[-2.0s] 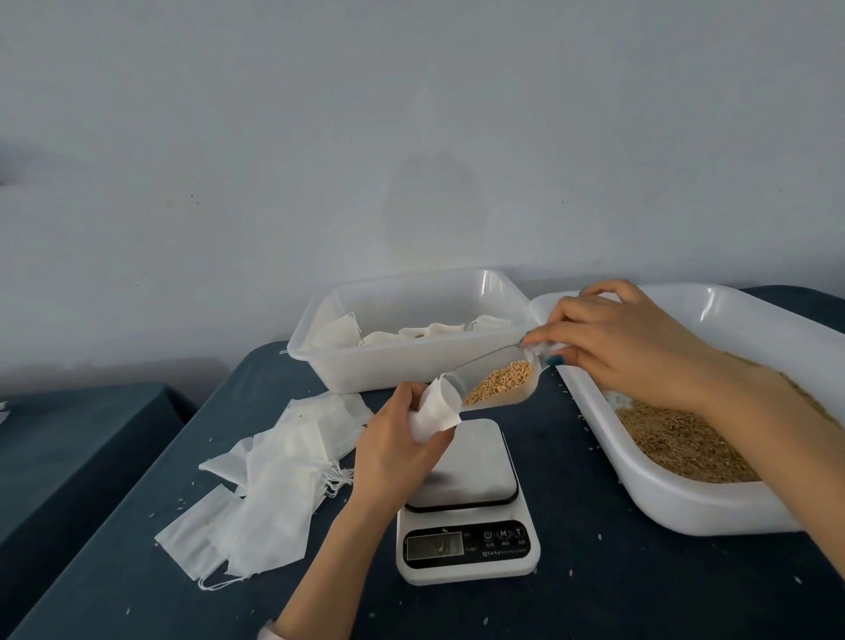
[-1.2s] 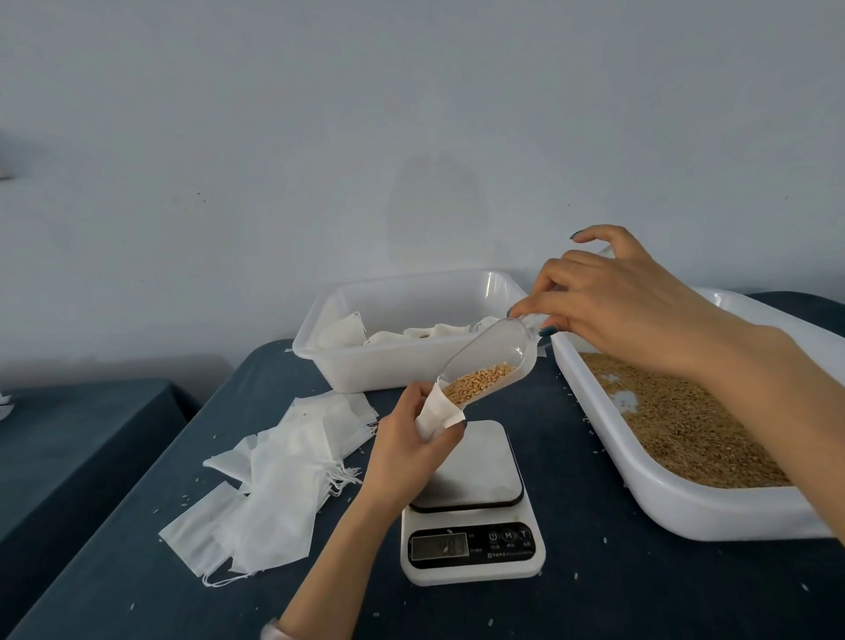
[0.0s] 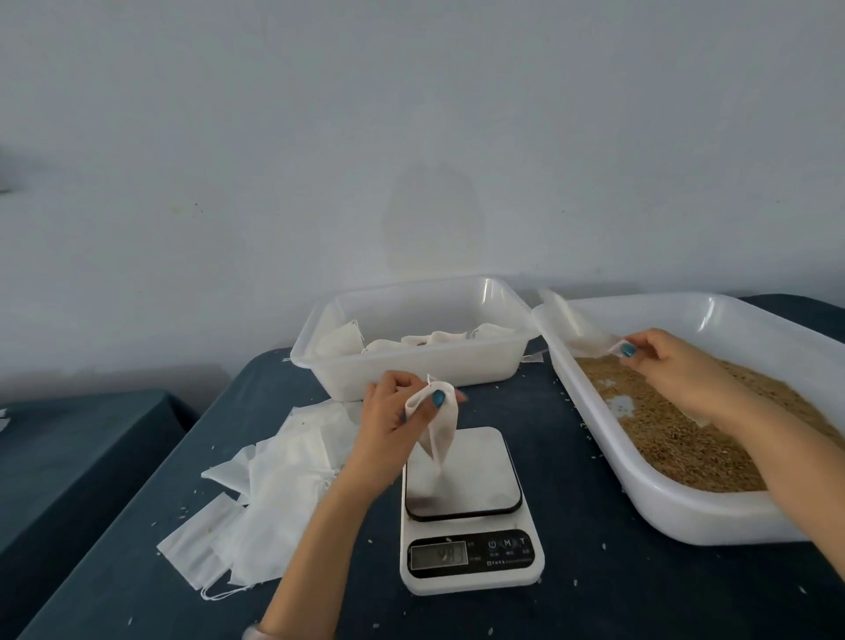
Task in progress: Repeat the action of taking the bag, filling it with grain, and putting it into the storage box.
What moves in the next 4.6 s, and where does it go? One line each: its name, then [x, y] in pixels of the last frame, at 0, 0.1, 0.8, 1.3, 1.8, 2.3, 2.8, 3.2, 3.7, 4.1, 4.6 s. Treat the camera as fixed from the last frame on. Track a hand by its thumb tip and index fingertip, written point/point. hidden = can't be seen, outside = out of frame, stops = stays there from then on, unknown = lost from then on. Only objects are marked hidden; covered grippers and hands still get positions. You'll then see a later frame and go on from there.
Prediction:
clear plastic scoop: [578, 330] [605, 359] [626, 407] stops
small white drawstring bag: [437, 420] [436, 413] [444, 457] [444, 457] [449, 453] [378, 309] [356, 328] [339, 344] stops
small white drawstring bag: [275, 528] [275, 528] [275, 528] [275, 528] [275, 528] [275, 528] [275, 528] [275, 528] [306, 512] [377, 401] [447, 390]
left hand: [442, 387]/[467, 389] [440, 384]/[464, 384] [391, 389]/[413, 395] [397, 394]/[400, 414] [433, 424]/[419, 415] [344, 306]/[373, 294] [368, 323]/[352, 343] [283, 501]/[284, 466] [305, 477]/[306, 465] [350, 390]/[342, 393] [423, 396]/[410, 401]
right hand: [620, 352]/[615, 351] [642, 372]/[648, 389] [477, 413]/[481, 419] [518, 421]/[522, 437] [516, 425]/[521, 441] [512, 427]/[519, 444] [513, 431]/[518, 447] [511, 432]/[517, 448] [510, 430]/[517, 448] [510, 424]/[517, 442] [504, 422]/[507, 431]

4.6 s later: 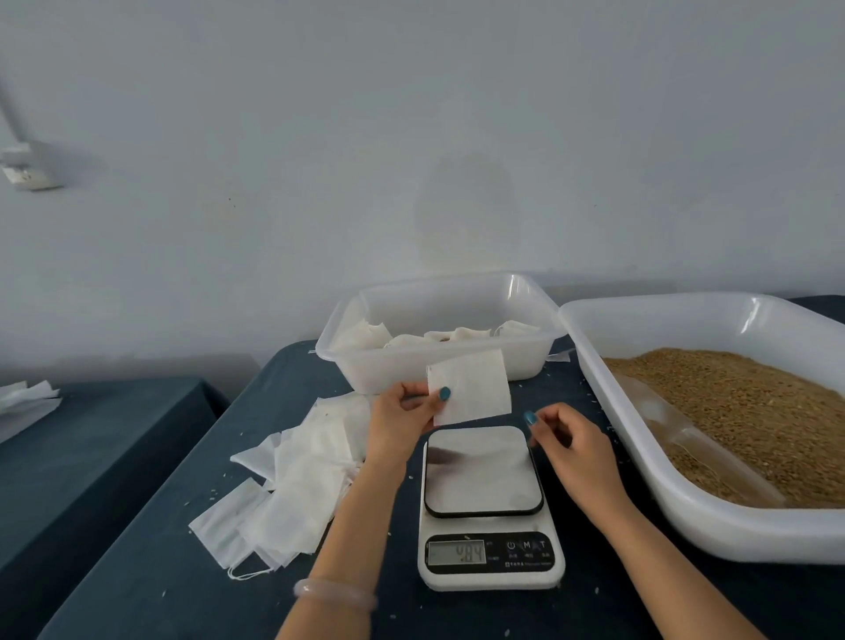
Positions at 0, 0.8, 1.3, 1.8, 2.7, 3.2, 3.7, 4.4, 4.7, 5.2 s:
small white drawstring bag: [469, 387] [499, 415] [503, 409] [491, 397] [499, 406] [485, 396] [476, 395] [497, 441] [488, 440] [490, 437]
left hand: [444, 392]/[432, 397] [493, 427]/[491, 420] [481, 418]/[485, 414] [493, 427]/[489, 424] [505, 431]/[500, 425] [475, 415]/[469, 415] [489, 428]/[505, 416] [524, 459]/[512, 379] [505, 459]/[495, 392] [508, 454]/[491, 403]
right hand: [527, 421]/[529, 431] [499, 437]/[506, 413] [518, 427]/[511, 416] [507, 428]/[505, 409] [513, 431]/[504, 398] [504, 428]/[505, 402] [493, 436]/[499, 412] [504, 435]/[521, 423] [501, 432]/[495, 417] [505, 432]/[500, 428]

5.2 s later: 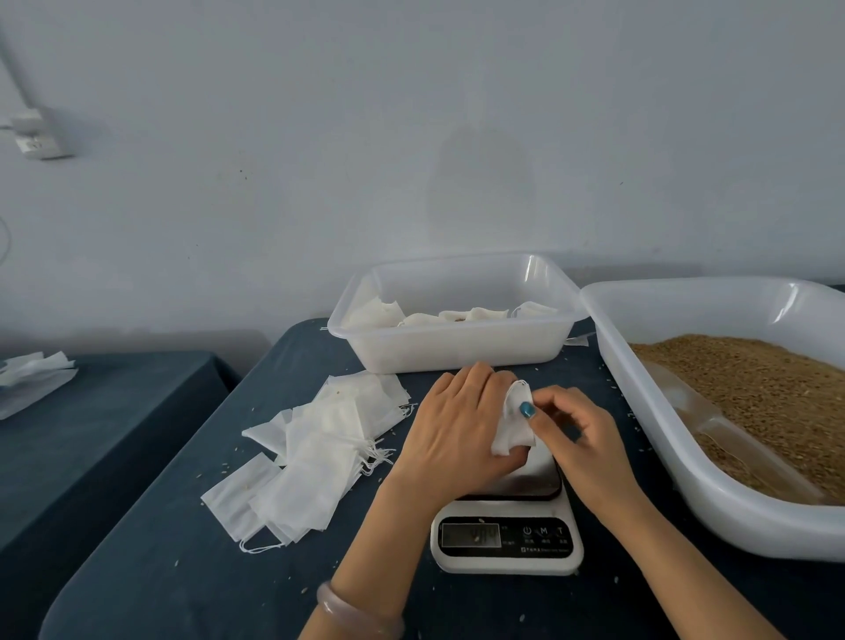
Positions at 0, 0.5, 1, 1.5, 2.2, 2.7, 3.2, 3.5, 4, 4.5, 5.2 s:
clear plastic scoop: [683, 399] [683, 399] [683, 399] [683, 399] [684, 401] [666, 346] [639, 352] [647, 351] [642, 313] [546, 359] [537, 367]
small white drawstring bag: [514, 420] [510, 416] [503, 414] [494, 403] [486, 401] [481, 401] [482, 404] [478, 398] [466, 385] [452, 384] [474, 400]
left hand: [526, 438]/[510, 385] [513, 430]/[507, 387] [500, 427]/[495, 390] [489, 415]/[477, 383] [490, 413]/[472, 385] [486, 414]/[468, 390] [485, 417]/[469, 392] [490, 412]/[471, 390] [481, 398]/[467, 385] [462, 397]/[450, 381] [495, 412]/[474, 375]
right hand: [524, 415]/[518, 411] [517, 413]/[522, 422] [514, 414]/[515, 419] [557, 409]/[543, 395] [736, 442]/[744, 425] [696, 361]/[713, 366] [660, 377]/[656, 391] [649, 363]/[660, 382] [675, 325]/[688, 355] [612, 361]/[585, 345] [592, 332]/[564, 327]

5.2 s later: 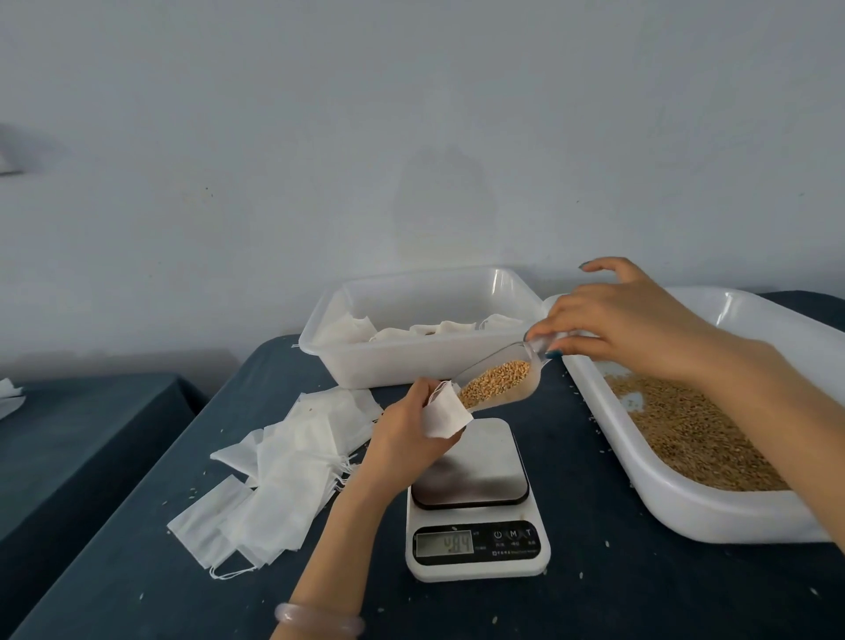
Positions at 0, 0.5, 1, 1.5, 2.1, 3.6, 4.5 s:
clear plastic scoop: [502, 377] [494, 368] [501, 370] [562, 314] [625, 384] [633, 393] [633, 393]
small white drawstring bag: [445, 412] [445, 408] [439, 403] [427, 398] [440, 404] [456, 438] [460, 440]
left hand: [466, 422]/[445, 387] [466, 416]/[449, 385] [462, 408]/[451, 383] [426, 376]/[456, 390] [426, 383]/[438, 365] [388, 384]/[401, 389] [458, 392]/[450, 389]
right hand: [550, 343]/[526, 339] [541, 324]/[516, 318] [556, 342]/[534, 339] [607, 340]/[597, 331] [649, 395]/[672, 402] [528, 405]/[540, 444] [525, 407]/[540, 445]

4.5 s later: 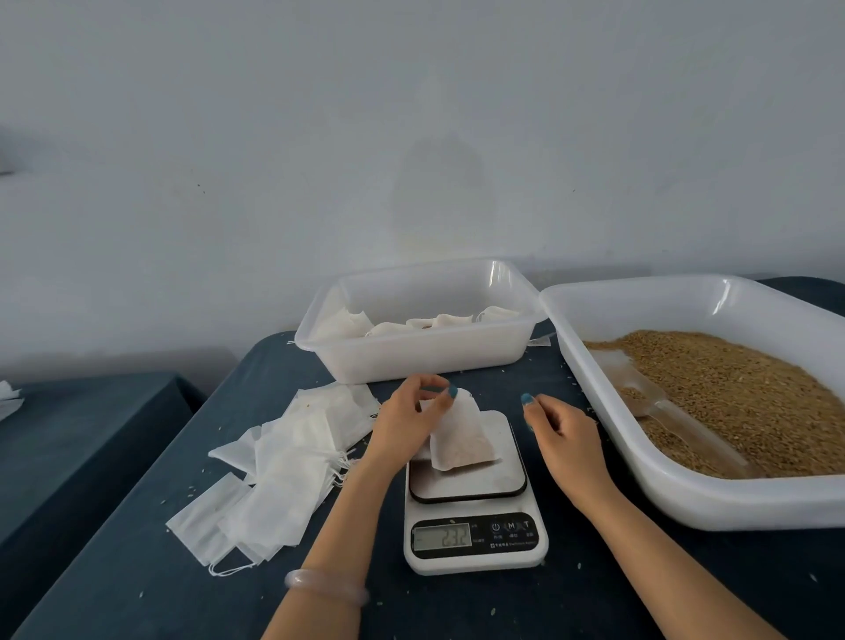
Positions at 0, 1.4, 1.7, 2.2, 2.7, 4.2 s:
small white drawstring bag: [457, 433] [387, 321] stops
small white drawstring bag: [280, 501] [280, 501] [280, 501] [285, 487] [296, 465] [487, 399]
left hand: [455, 384]/[447, 382] [358, 323]/[368, 315] [305, 375]/[308, 375] [283, 460]/[293, 440] [292, 432]/[292, 430] [479, 414]/[482, 417]
right hand: [522, 398]/[537, 436] [522, 402]/[538, 437] [522, 402]/[536, 437] [523, 403]/[540, 438] [521, 401]/[537, 438] [501, 418]/[492, 404]

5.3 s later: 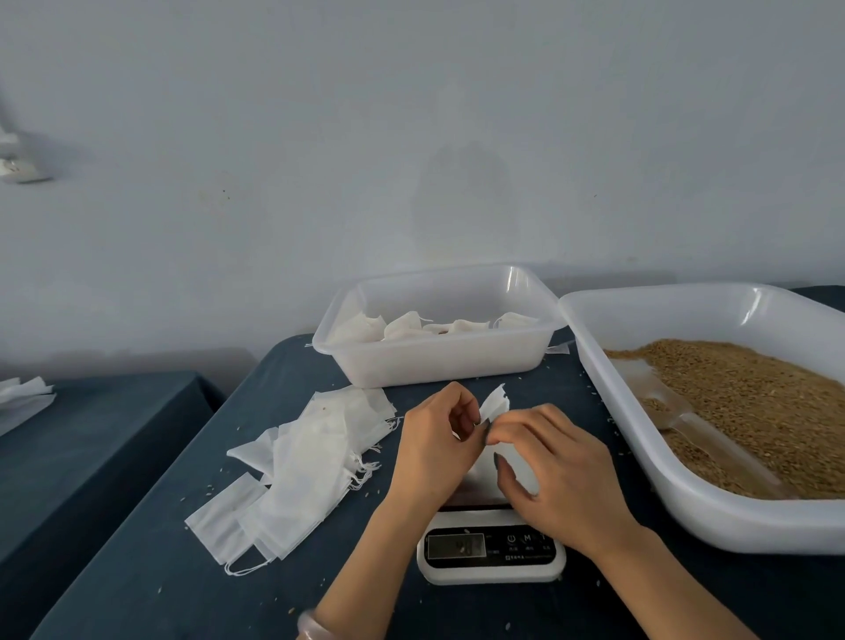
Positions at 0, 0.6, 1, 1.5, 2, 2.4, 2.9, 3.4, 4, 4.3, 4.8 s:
clear plastic scoop: [654, 393] [654, 393] [654, 393] [654, 393] [654, 393] [650, 391] [643, 379] [668, 369] [628, 352] [607, 317] [511, 369]
small white drawstring bag: [492, 408] [484, 434] [489, 436] [481, 436] [460, 410] [455, 412] [457, 414] [457, 416] [456, 414] [448, 407] [438, 406]
left hand: [486, 422]/[476, 423] [498, 423]/[495, 422] [500, 465]/[502, 402] [488, 451]/[480, 424] [479, 421]/[464, 404] [473, 422]/[458, 403] [474, 426]/[460, 405] [477, 430]/[461, 407] [476, 425]/[459, 406] [466, 419]/[457, 403] [450, 416]/[437, 404]
right hand: [501, 455]/[492, 440] [494, 444]/[504, 440] [505, 443]/[498, 440] [487, 452]/[489, 444] [524, 385]/[513, 353] [698, 414]/[691, 397] [667, 398]/[678, 393] [692, 396]/[704, 359] [628, 364]/[645, 383] [630, 337]/[656, 362] [567, 366]/[549, 349]

